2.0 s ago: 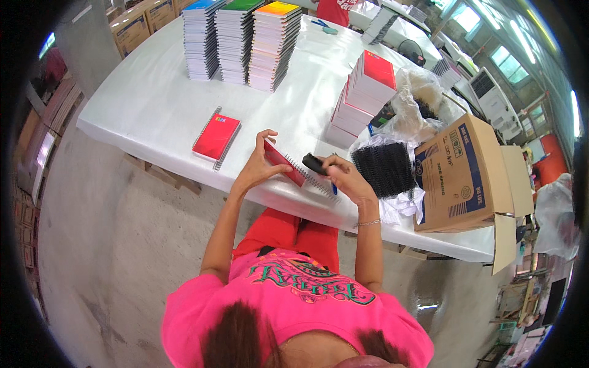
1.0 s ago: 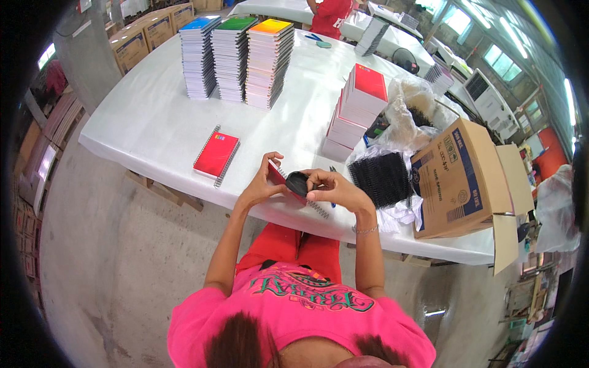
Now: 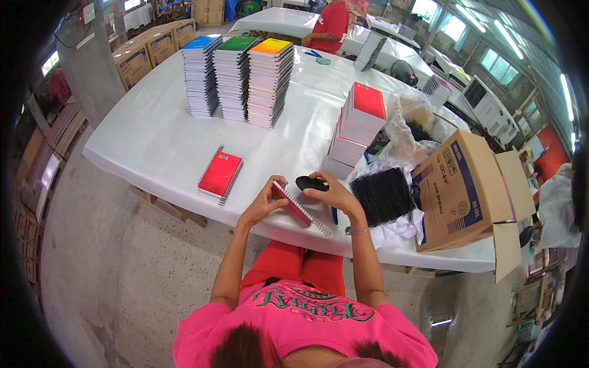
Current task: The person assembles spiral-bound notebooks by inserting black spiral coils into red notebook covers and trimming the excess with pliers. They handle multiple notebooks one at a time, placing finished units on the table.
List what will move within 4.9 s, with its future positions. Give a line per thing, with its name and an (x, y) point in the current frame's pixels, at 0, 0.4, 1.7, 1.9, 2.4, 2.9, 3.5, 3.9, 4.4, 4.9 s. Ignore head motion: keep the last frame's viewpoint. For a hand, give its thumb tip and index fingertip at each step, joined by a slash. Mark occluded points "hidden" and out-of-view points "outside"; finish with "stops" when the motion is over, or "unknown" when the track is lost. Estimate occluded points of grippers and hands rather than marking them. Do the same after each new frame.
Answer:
red spiral notebook: (293, 204) (292, 204) (300, 199) (302, 198) (302, 200) (306, 198) (301, 196) (219, 161) (220, 171) (220, 171)
black rubber pad: (312, 184) (301, 195) (312, 179) stops
blue-handled pliers: (334, 212) (334, 212) (334, 197) (336, 197) (302, 208) (284, 215) (301, 221) (333, 197) stops
left hand: (289, 203)/(285, 183) (286, 199)/(284, 174) (289, 197)/(285, 187) (290, 193)/(285, 187) (290, 197)/(290, 188) (283, 198)/(289, 189) (283, 198)/(283, 190) (205, 159)/(201, 159) (202, 171)/(198, 174) (203, 174)/(198, 176)
right hand: (305, 194)/(310, 177) (306, 206)/(299, 192) (330, 200)/(349, 187) (330, 209)/(351, 192) (300, 223)/(317, 195) (285, 232)/(297, 202) (305, 225)/(300, 212) (329, 205)/(339, 187) stops

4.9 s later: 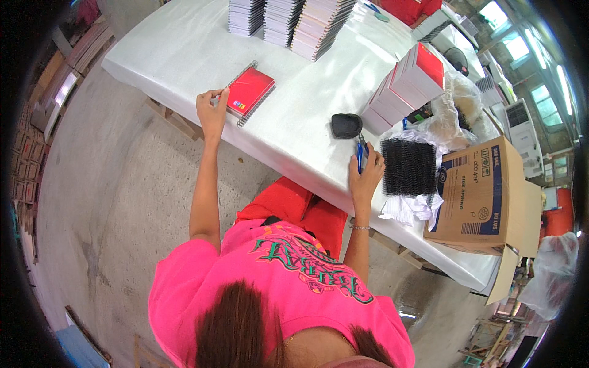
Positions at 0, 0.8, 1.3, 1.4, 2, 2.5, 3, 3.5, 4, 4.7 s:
red unbound notebook: (430, 65) (430, 65) (427, 63) (427, 65) (453, 78) (339, 149) stops
left hand: (227, 90)/(221, 92) (220, 90)/(212, 87) (205, 84)/(203, 75) (208, 84)/(206, 75) (293, 83)/(295, 74) (325, 147)/(346, 136) (321, 151)/(337, 147) (339, 161)/(342, 151) (354, 173)/(339, 152) (355, 168)/(343, 153)
right hand: (355, 158)/(370, 144) (371, 154)/(379, 145) (433, 71)/(433, 77) (429, 72)/(428, 76) (450, 87)/(460, 80) (348, 160)/(348, 141) (433, 193)/(438, 195) (428, 194)/(430, 199) (430, 195)/(432, 200) (449, 199)/(448, 197)

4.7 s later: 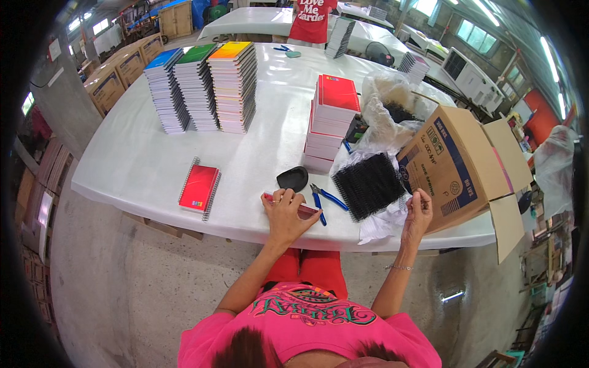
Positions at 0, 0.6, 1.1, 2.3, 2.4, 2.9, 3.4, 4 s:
black spiral coil: (408, 188) (335, 213) (334, 212) (334, 216) (334, 216) (336, 216) (338, 215) (341, 218)
right hand: (418, 193)/(417, 191) (327, 211)/(326, 203) (327, 212)/(326, 204) (326, 217)/(326, 208) (326, 217)/(326, 207) (326, 217)/(327, 208) (325, 216)/(326, 210) (324, 210)/(324, 208)

